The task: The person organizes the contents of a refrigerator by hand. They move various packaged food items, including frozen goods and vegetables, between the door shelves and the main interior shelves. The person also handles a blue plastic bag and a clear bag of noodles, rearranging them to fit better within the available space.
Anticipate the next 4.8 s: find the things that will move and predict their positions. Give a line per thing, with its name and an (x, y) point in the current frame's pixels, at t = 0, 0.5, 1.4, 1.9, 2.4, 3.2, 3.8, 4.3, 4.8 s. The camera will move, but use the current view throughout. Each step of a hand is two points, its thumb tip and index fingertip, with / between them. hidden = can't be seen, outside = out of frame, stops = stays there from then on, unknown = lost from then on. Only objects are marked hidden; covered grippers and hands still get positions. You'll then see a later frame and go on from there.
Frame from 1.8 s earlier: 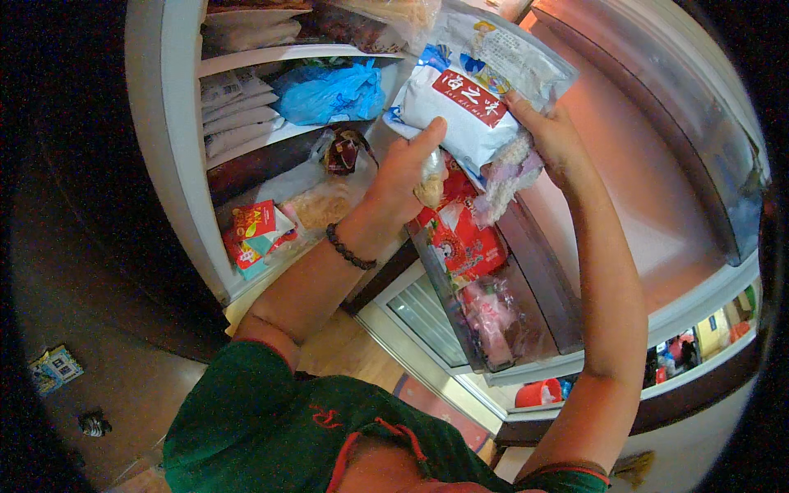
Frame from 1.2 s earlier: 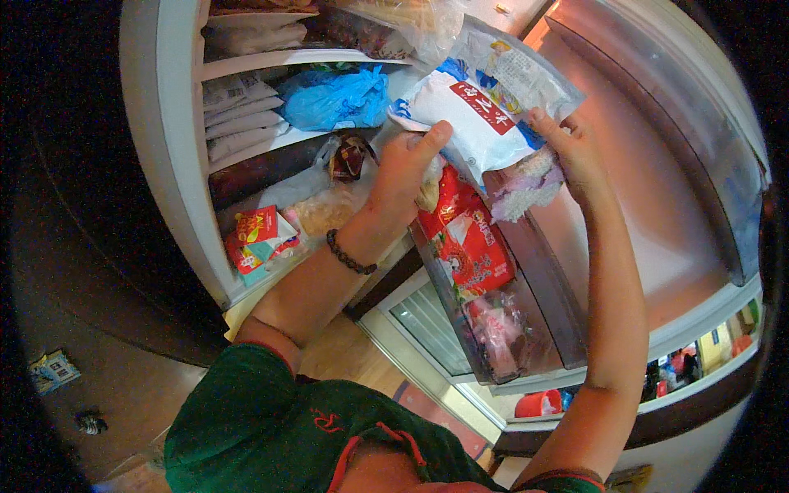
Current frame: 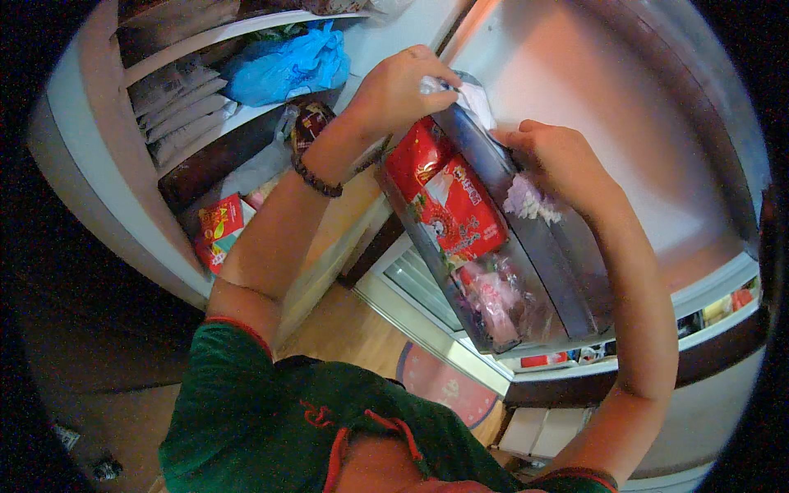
white and silver food packets: (475, 108) (483, 110) (490, 132) stops
small clear bag of beige food: (432, 85) (462, 67) (407, 98) (444, 103) (495, 75) (502, 80) (487, 80) (489, 79) (492, 75)
purple and white cloth: (531, 200) (548, 214) hidden hidden (636, 347) (612, 339) stops
left hand: (454, 99)/(454, 81) (471, 88)/(453, 76) (384, 42)/(412, 63) (429, 73)/(459, 68) (517, 65)/(493, 46) (512, 67)/(514, 48) (475, 85)/(504, 63) (488, 93)/(515, 66) (480, 82)/(506, 53)
right hand: (521, 153)/(502, 137) (526, 172)/(490, 140) (524, 61)/(519, 39) (606, 182)/(594, 153) (653, 337)/(674, 318) (627, 319)/(650, 314) stops

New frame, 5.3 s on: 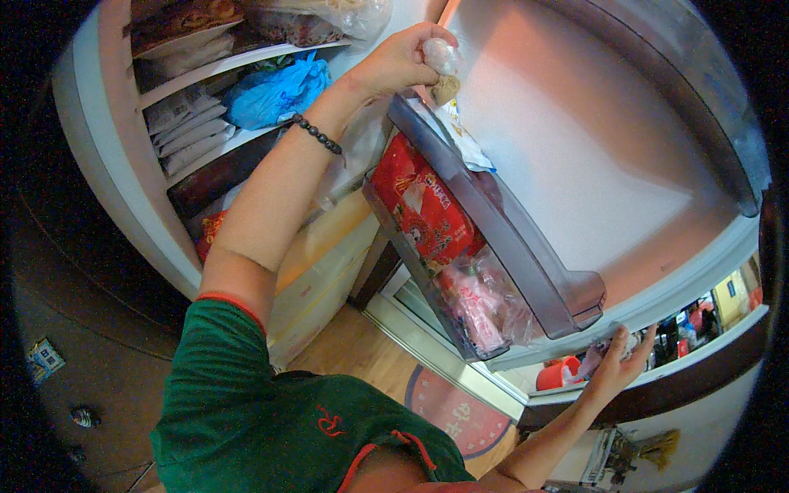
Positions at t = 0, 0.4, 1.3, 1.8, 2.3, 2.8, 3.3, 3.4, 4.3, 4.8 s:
small clear bag of beige food: (443, 70) (465, 108) (459, 112) stops
purple and white cloth: (610, 351) (612, 350) (601, 349) (597, 341) (438, 328) (431, 310) (439, 304) (440, 303) (372, 212) (354, 199)
blue plastic bag with food: (279, 92) (279, 92) (279, 92) (279, 92) (279, 92) (300, 84) (295, 85) (292, 85) (338, 106) (328, 112)
left hand: (439, 81)/(456, 48) (459, 110)/(465, 86) (346, 256)/(337, 255) (330, 258)/(331, 242) (320, 238)/(319, 221) (301, 98)/(276, 72) (278, 70)/(273, 68) (274, 70)/(272, 68) (320, 92)/(330, 101) (311, 64)/(332, 79)
right hand: (627, 328)/(652, 321) (625, 327)/(652, 319) (629, 323)/(645, 324) (620, 330)/(632, 330) (434, 312)/(446, 292) (421, 293)/(432, 276) (434, 287)/(444, 275) (435, 286)/(445, 274) (351, 185)/(376, 147) (349, 145)/(345, 136)

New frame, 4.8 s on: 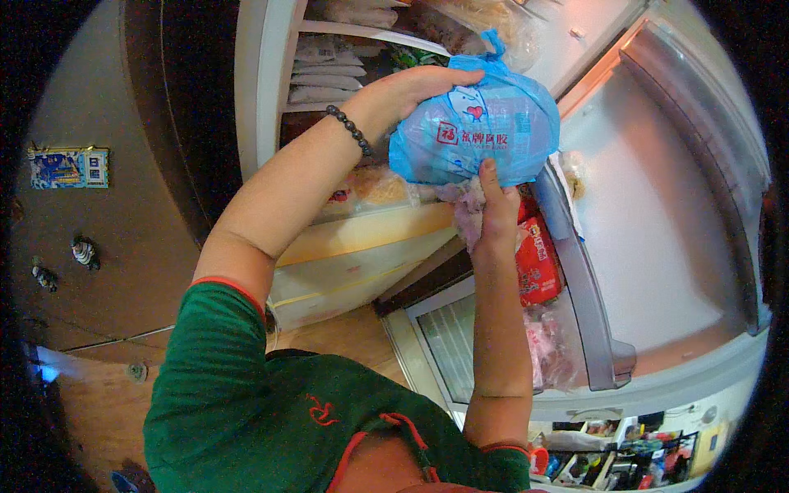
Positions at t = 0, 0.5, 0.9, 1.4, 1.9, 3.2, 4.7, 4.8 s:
purple and white cloth: (465, 210) (466, 209) (458, 216) (477, 223) (510, 258) (477, 344) (491, 371) (491, 370)
blue plastic bag with food: (476, 123) (478, 123) (473, 122) (513, 159) (472, 173) (398, 298) (372, 356) (372, 357)
left hand: (481, 75)/(490, 97) (490, 58)/(500, 85) (491, 74)/(496, 89) (505, 159)/(518, 142) (488, 149)/(499, 125) (322, 251)/(338, 255) (303, 439)/(339, 459) (305, 439)/(342, 458)
right hand: (485, 161)/(480, 152) (486, 164)/(486, 150) (479, 165)/(469, 160) (530, 174)/(490, 159) (522, 212)/(534, 214) (508, 296)/(504, 284) (476, 401)/(468, 367) (475, 400)/(467, 367)

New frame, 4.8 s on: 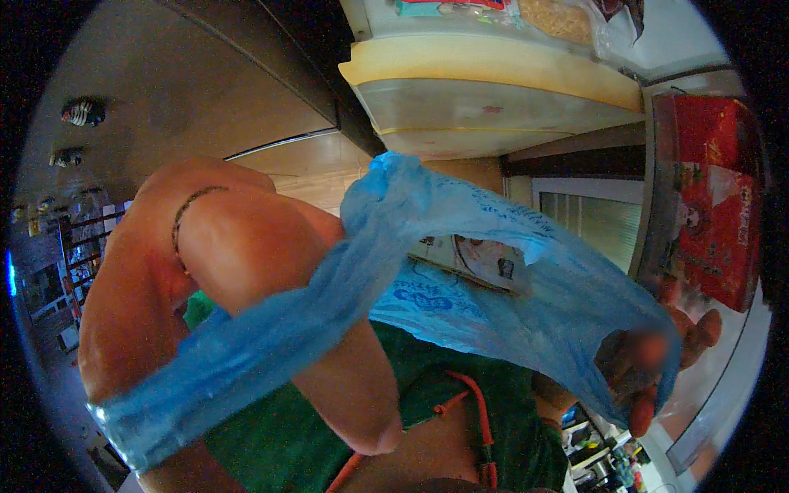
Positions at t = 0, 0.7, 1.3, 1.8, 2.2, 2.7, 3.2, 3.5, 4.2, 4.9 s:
purple and white cloth: (619, 364) (622, 355) (636, 285) (638, 214) (542, 245) (558, 254) (583, 277) hidden hidden (650, 349)
blue plastic bag with food: (475, 271) (495, 262) (564, 193) (569, 98) (517, 90) (595, 155) (572, 163) (572, 176) (676, 166) hidden
left hand: (254, 439)/outside (287, 410)/(373, 425) (504, 266)/(608, 114) (557, 99)/(568, 76) (546, 62)/(560, 96) (569, 141)/(579, 133) (603, 138)/(625, 116) (626, 155)/(642, 158) (676, 105)/(694, 108) unknown
right hand: (575, 392)/(596, 334) (578, 386)/(613, 314) (633, 153)/(625, 164) (604, 178)/(649, 114) (612, 193)/(564, 165) (597, 195)/(610, 159) (566, 233)/(593, 174) (605, 221)/(617, 162) (678, 195)/(689, 161) (711, 353)/(724, 281)

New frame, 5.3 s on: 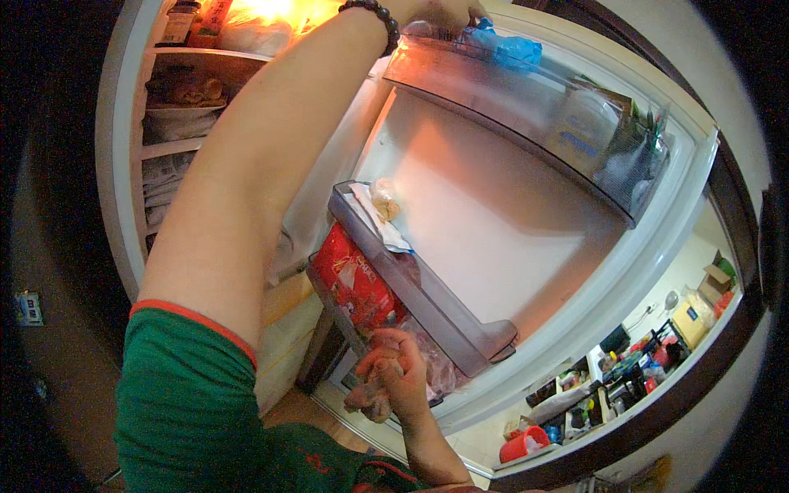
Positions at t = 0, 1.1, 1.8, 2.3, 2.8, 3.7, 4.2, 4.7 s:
purple and white cloth: (372, 392) (357, 392) (350, 397) (347, 398) (347, 409) (343, 407) stops
blue plastic bag with food: (503, 49) hidden (511, 48) (520, 34) (529, 49) (524, 38) (517, 41) (542, 51)
left hand: (481, 44)/(497, 38) (281, 137)/(290, 127) (481, 42)/(497, 29) (518, 10)/(524, 19) (535, 26)/(532, 22) (535, 23)/(533, 27) (496, 6)/outside (529, 84)/(520, 73)
right hand: (386, 359)/(387, 331) (359, 357)/(359, 342) (340, 370)/(338, 359) (346, 372)/(342, 365) (338, 380)/(333, 372) stops

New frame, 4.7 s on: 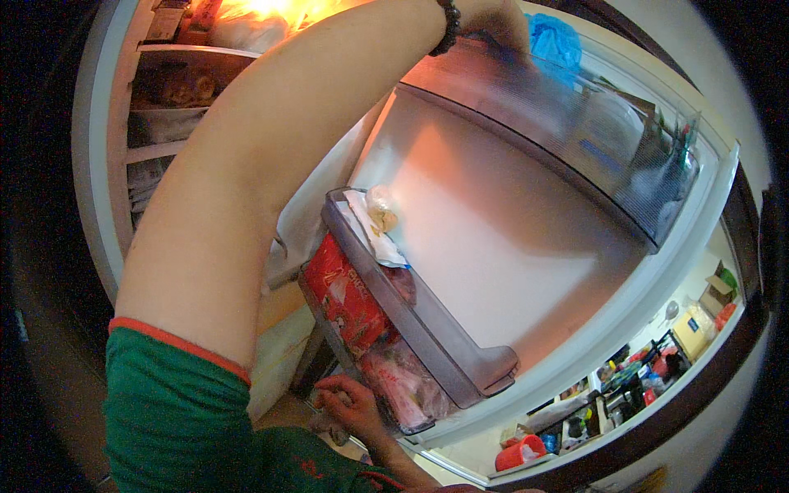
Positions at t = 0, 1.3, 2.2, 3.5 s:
purple and white cloth: (328, 420) (326, 421) (326, 426) (342, 401)
blue plastic bag with food: (550, 49) (529, 56) (534, 74) hidden
left hand: (536, 84)/(525, 73) (493, 47)/(511, 39) (529, 50)/(528, 44) (222, 312)/(221, 288)
right hand: (322, 393)/(318, 385) (319, 392)/(314, 382) (317, 397)/(314, 389) (340, 374)/(337, 368)

